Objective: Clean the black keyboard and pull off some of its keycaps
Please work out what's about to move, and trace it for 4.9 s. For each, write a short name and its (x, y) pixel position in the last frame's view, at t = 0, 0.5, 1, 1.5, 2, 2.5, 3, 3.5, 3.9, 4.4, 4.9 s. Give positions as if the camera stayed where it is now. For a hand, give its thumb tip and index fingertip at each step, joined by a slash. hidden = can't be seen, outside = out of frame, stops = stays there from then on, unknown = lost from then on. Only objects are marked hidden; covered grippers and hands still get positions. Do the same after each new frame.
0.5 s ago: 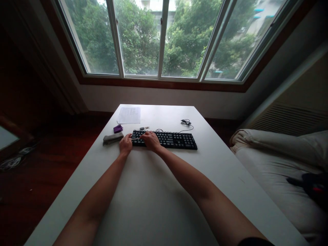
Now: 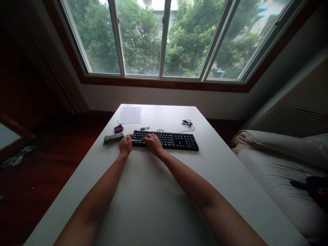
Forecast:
thin cleaning brush: (137, 141) (140, 141) (147, 142) (151, 142) (154, 141) (159, 143) (163, 143) (170, 143) (174, 143) (176, 142) (187, 143)
left hand: (128, 136)/(133, 135) (131, 137)/(133, 136) (134, 139)/(134, 136) (134, 139)/(134, 136) (135, 139)/(134, 136) (145, 144)/(147, 140) (149, 150)/(153, 143) (150, 151)/(155, 143) (148, 148)/(151, 142) (145, 146)/(148, 140) (145, 145)/(147, 140)
right hand: (146, 141)/(143, 141) (148, 142)/(146, 142) (154, 142)/(151, 142) (158, 143)/(155, 143) (163, 143)/(159, 143) (169, 143)/(164, 142) (170, 141)/(171, 143) (177, 140)/(178, 143) (181, 139)/(182, 141) (184, 138)/(184, 140) (193, 139)/(193, 140)

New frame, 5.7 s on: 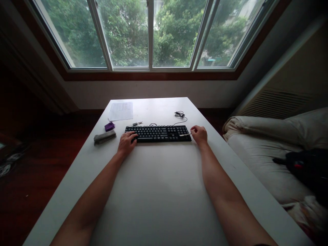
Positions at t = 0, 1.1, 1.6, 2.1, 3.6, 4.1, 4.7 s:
thin cleaning brush: (186, 135) (192, 140) (196, 140) (193, 141) (195, 140) (188, 141) (176, 141)
left hand: (136, 140)/(138, 136) (128, 136)/(127, 131) stops
right hand: (193, 130)/(192, 131) (196, 137)/(198, 139) (201, 140)/(203, 141) (197, 141)/(199, 142) (202, 141)/(202, 142) (196, 141)/(196, 141) (184, 142)/(184, 142)

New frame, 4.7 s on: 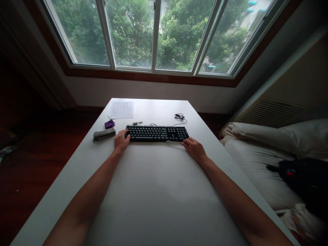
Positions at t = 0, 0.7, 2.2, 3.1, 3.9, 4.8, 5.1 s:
thin cleaning brush: (176, 142) (163, 142) (135, 142) (156, 142) (199, 142) (192, 136) (193, 138)
left hand: (129, 135)/(129, 131) (129, 135)/(129, 130) (123, 130)/(128, 132) (127, 135)/(129, 132) stops
right hand: (184, 144)/(184, 144) (171, 144)/(172, 145) (143, 144)/(144, 145) (164, 143)/(166, 144) (206, 145)/(206, 145) (196, 142)/(196, 140) (196, 144)/(195, 142)

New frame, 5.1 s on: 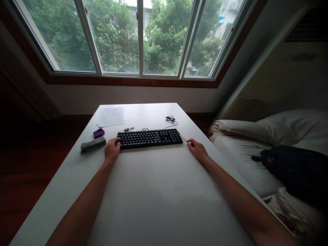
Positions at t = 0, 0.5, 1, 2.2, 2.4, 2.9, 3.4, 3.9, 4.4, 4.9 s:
thin cleaning brush: (184, 139) (189, 147) (185, 136) (173, 130) (174, 128) (167, 129) (159, 129) (149, 129) (135, 130) (124, 130)
right hand: (188, 145)/(187, 143) (194, 154)/(192, 151) (190, 141)/(189, 139) (182, 129)/(179, 130) (181, 129)/(178, 128) (174, 128)/(170, 128) (167, 128)/(163, 128) (157, 128)/(153, 129) (142, 129)/(138, 129) (132, 130)/(126, 128)

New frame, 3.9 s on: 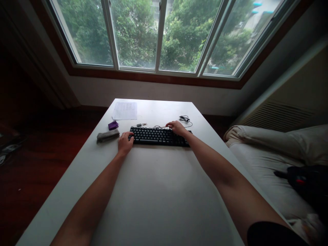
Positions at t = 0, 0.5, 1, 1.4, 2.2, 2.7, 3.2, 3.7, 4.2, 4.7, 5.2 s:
thin cleaning brush: (162, 127) (147, 126) (137, 125) (139, 123) (147, 138) (125, 129) (128, 129) (129, 134) (128, 138) (126, 145) (130, 143)
left hand: (132, 137)/(134, 134) (132, 137)/(134, 134) (131, 136)/(133, 134) (129, 134)/(132, 132) (145, 136)/(146, 136) (125, 133)/(127, 132) (126, 135)/(128, 129) (128, 135)/(129, 132) (126, 140)/(127, 139) (122, 151)/(125, 147) (128, 146)/(129, 138)
right hand: (170, 127)/(166, 127) (155, 126)/(151, 126) (145, 126)/(140, 124) (144, 128)/(142, 126) (148, 141)/(149, 143) (156, 141)/(154, 142) stops

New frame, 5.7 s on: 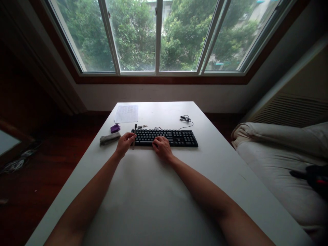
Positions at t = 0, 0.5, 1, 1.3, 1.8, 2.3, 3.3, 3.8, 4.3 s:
thin cleaning brush: (135, 135) (134, 139) (137, 141) (142, 142) (150, 137) (201, 125) (200, 128) stops
left hand: (136, 136)/(136, 136) (135, 139)/(134, 138) (136, 141)/(138, 141) (133, 139)/(133, 139) (137, 143)/(137, 144) (140, 145)/(141, 145) (130, 140)/(129, 136) (126, 139)/(126, 137) (115, 123)/(116, 122)
right hand: (153, 144)/(153, 145) (151, 145)/(151, 146) (150, 146)/(149, 145) (151, 145)/(150, 145) (157, 138)/(155, 137) (207, 129)/(206, 129) (190, 131)/(189, 130) (188, 131)/(187, 131) (188, 133)/(186, 132)

